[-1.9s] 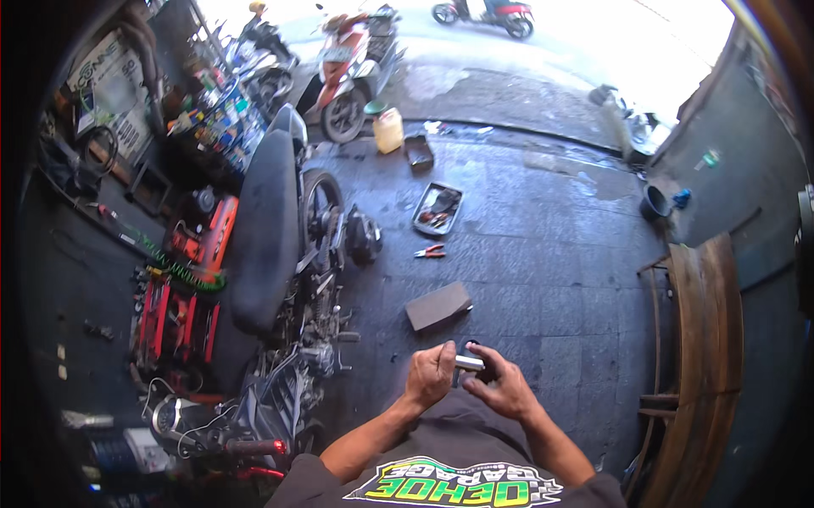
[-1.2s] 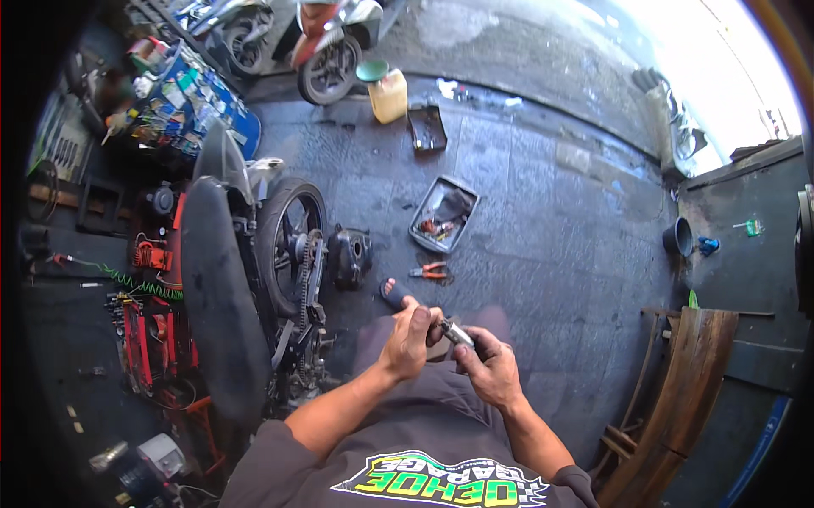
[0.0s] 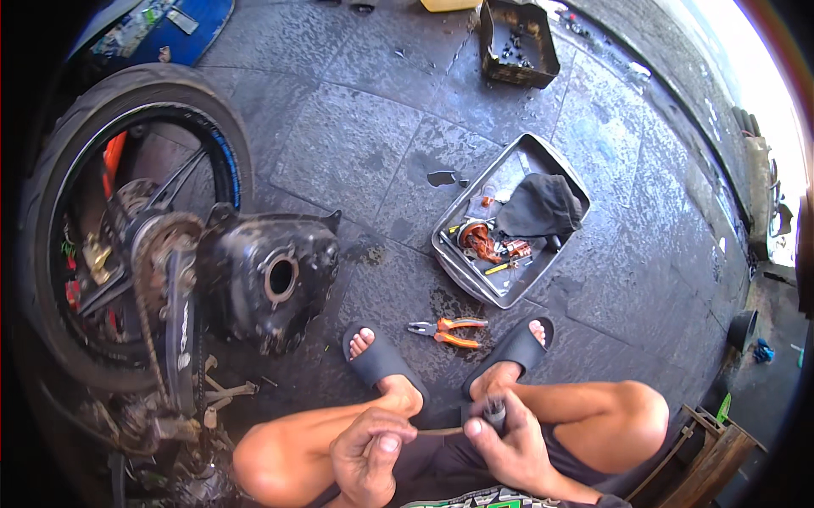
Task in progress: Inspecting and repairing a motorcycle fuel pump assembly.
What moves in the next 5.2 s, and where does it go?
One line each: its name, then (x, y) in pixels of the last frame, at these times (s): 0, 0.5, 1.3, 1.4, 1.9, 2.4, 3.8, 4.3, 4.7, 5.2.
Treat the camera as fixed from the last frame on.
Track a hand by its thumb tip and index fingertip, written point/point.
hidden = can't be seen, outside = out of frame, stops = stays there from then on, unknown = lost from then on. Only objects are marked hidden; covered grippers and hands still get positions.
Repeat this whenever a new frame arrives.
silver cylindrical fuel pump motor: (495, 413) (482, 470) (490, 488) (488, 463) (534, 331) (530, 259) (553, 236) (500, 278) (511, 267) hidden
orange fuel pump assembly with wires: (487, 243) (487, 243) (487, 243) (487, 243) (487, 243) (487, 243) (459, 274) (452, 267) (435, 260) (438, 260)
left hand: (398, 437)/(413, 438) (426, 468)/(439, 465) outside/(274, 502) (293, 434)/(298, 413) (454, 250)/(464, 224) (462, 254)/(465, 247) (448, 300)/(448, 290) (435, 290)/(441, 285) (424, 281)/(430, 280) (441, 298)/(433, 283)
right hand: (467, 426)/(475, 404) (466, 474)/(457, 448) (459, 487)/(468, 475) (457, 465)/(466, 452) (511, 329)/(515, 328) (526, 256)/(528, 249) (540, 232)/(546, 232) (491, 288)/(499, 271) (500, 275)/(506, 261) (487, 292)/(493, 281)

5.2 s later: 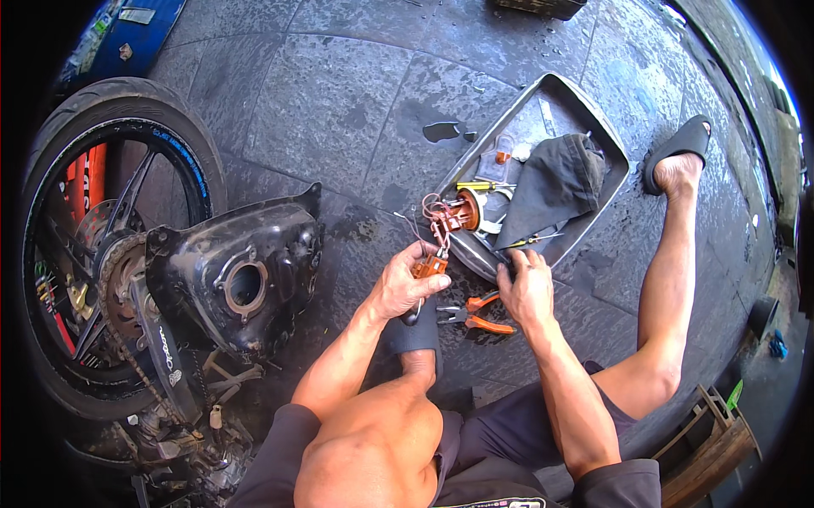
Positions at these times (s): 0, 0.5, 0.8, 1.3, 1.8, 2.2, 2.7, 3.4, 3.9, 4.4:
orange fuel pump assembly with wires: (443, 232) (446, 239) (442, 242) (443, 242) (439, 243) (439, 247) (451, 249) stops
dark grey cloth: (557, 184) (557, 184) (542, 202) (581, 178) (567, 164) stops
yellow and black screwdriver: (530, 240) (547, 244) (536, 268) (554, 230) (568, 198) stops
left hand: (448, 278)/(440, 256) (451, 288)/(444, 258) (429, 270)/(437, 262) (435, 275)/(438, 263) (435, 290)/(427, 265) (438, 292)/(430, 258) (454, 271)/(457, 272) (457, 282)/(456, 293) (461, 293)/(453, 288) (460, 304)/(448, 281)
right hand: (506, 265)/(513, 252) (522, 239)/(527, 249) (532, 267)/(548, 267) (629, 198)/(624, 191) (516, 232)/(514, 213) (449, 273)/(452, 260) (450, 261)/(446, 279) (450, 270)/(452, 284) (452, 269)/(456, 288) (459, 269)/(466, 271)

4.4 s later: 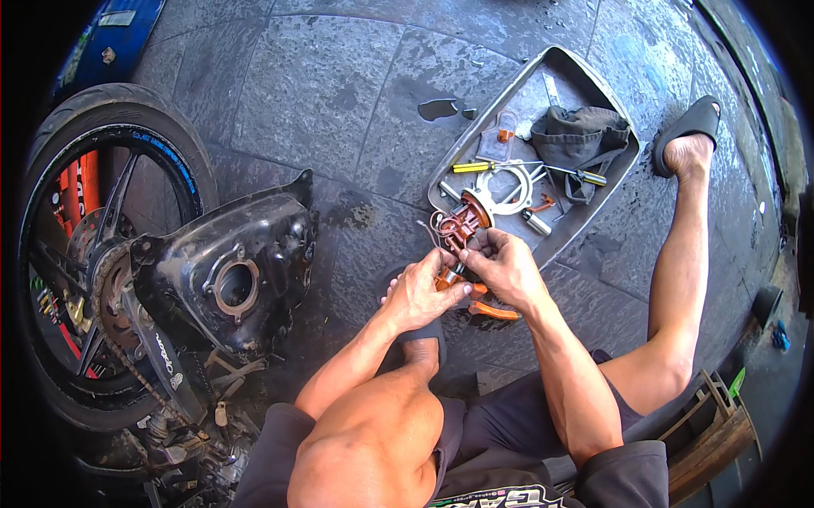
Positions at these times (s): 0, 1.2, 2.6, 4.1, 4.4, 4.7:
silver cylindrical fuel pump motor: (537, 222) (537, 222) (537, 222) (537, 222) (531, 221) (527, 241)
left hand: (466, 289)/(453, 263) (463, 289)/(451, 270) (458, 288)/(437, 244) (468, 261)/(471, 258) stops
right hand: (464, 252)/(472, 253) (477, 252)/(479, 255) (473, 255)/(473, 250) (498, 247)/(505, 245) (529, 233)/(543, 216) (518, 250)/(532, 239)

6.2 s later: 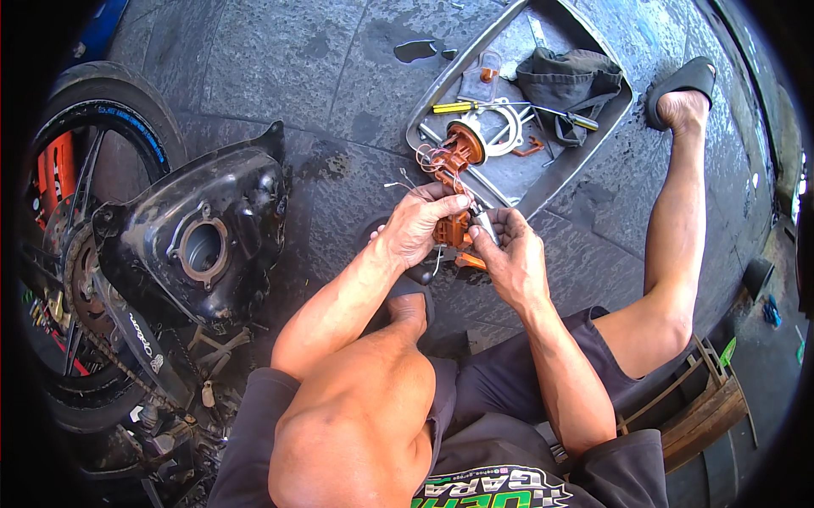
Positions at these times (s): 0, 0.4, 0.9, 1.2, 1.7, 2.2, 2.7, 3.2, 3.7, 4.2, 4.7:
silver cylindrical fuel pump motor: (483, 225) (487, 225) (487, 227) (487, 227) (489, 220) (491, 220) (495, 219) (493, 209) (484, 204) (479, 193) (474, 180)
left hand: (460, 196)/(467, 195) (454, 190)/(464, 190) (454, 187)/(467, 192) (453, 187)/(466, 193) (460, 189)/(469, 188) (461, 190)/(469, 187) (469, 194)/(476, 192) (443, 212)/(459, 199) (444, 229)/(445, 206) stops
right hand: (475, 227)/(485, 220) (478, 227)/(486, 219) (492, 218)/(475, 211) (495, 217)/(477, 214) (480, 220)/(490, 214) (481, 219)/(493, 214) (485, 216)/(498, 211) (488, 209)/(499, 203) (478, 208)/(492, 189) (459, 216)/(454, 199) (460, 221)/(461, 203)

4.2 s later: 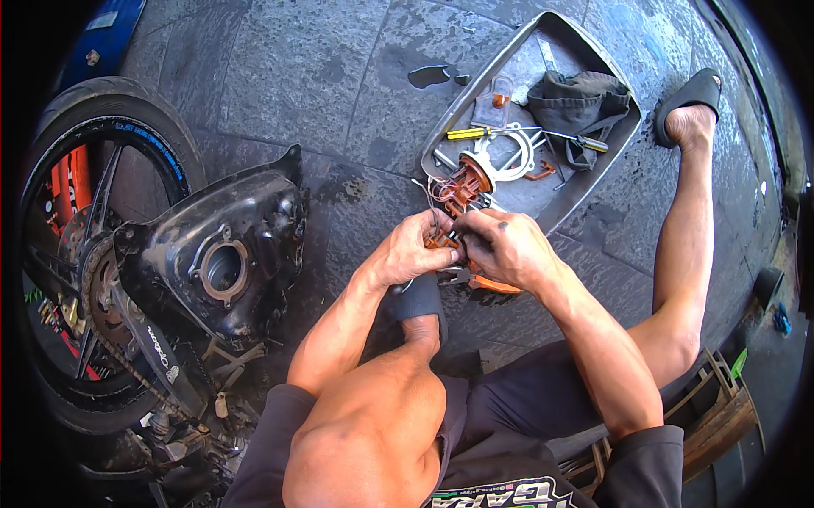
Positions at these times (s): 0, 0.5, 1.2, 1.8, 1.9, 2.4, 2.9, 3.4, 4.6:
left hand: (455, 254)/(453, 230) (460, 256)/(456, 230) (453, 250)/(456, 232) (458, 233)/(459, 233) (461, 230)/(462, 232) (473, 227)/(473, 227) (473, 228)/(476, 228) (465, 221)/(467, 219) (451, 204)/(452, 201)
right hand: (472, 240)/(467, 223) (473, 244)/(474, 227) (486, 228)/(482, 220) (487, 216)/(481, 210) (486, 220)/(487, 206) (480, 233)/(491, 217) (491, 235)/(501, 220) (496, 233)/(504, 209) (483, 242)/(492, 220)

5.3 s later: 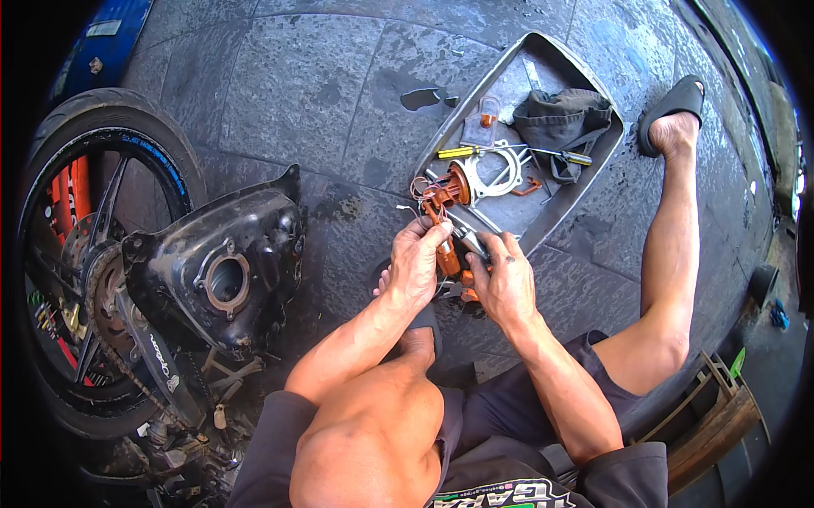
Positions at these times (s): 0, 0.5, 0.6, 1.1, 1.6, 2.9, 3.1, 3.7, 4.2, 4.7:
silver cylindrical fuel pump motor: (473, 244) (474, 242) (474, 243) (484, 226) (488, 208) stops
left hand: (445, 223)/(446, 219) (452, 225)/(454, 222) (454, 227)/(456, 224) (455, 253)/(443, 226) (446, 256)/(442, 223) (444, 268)/(444, 231) (444, 269)/(445, 231) (440, 274)/(451, 241) (445, 276)/(452, 238) (449, 261)/(446, 244)
right hand: (474, 256)/(483, 235) (478, 255)/(485, 235) (478, 256)/(485, 236) (485, 238)/(493, 218) (457, 246)/(449, 226) (456, 254)/(452, 236) (456, 256)/(451, 235) (454, 257)/(452, 242) (463, 263)/(458, 244) (464, 249)/(461, 240)

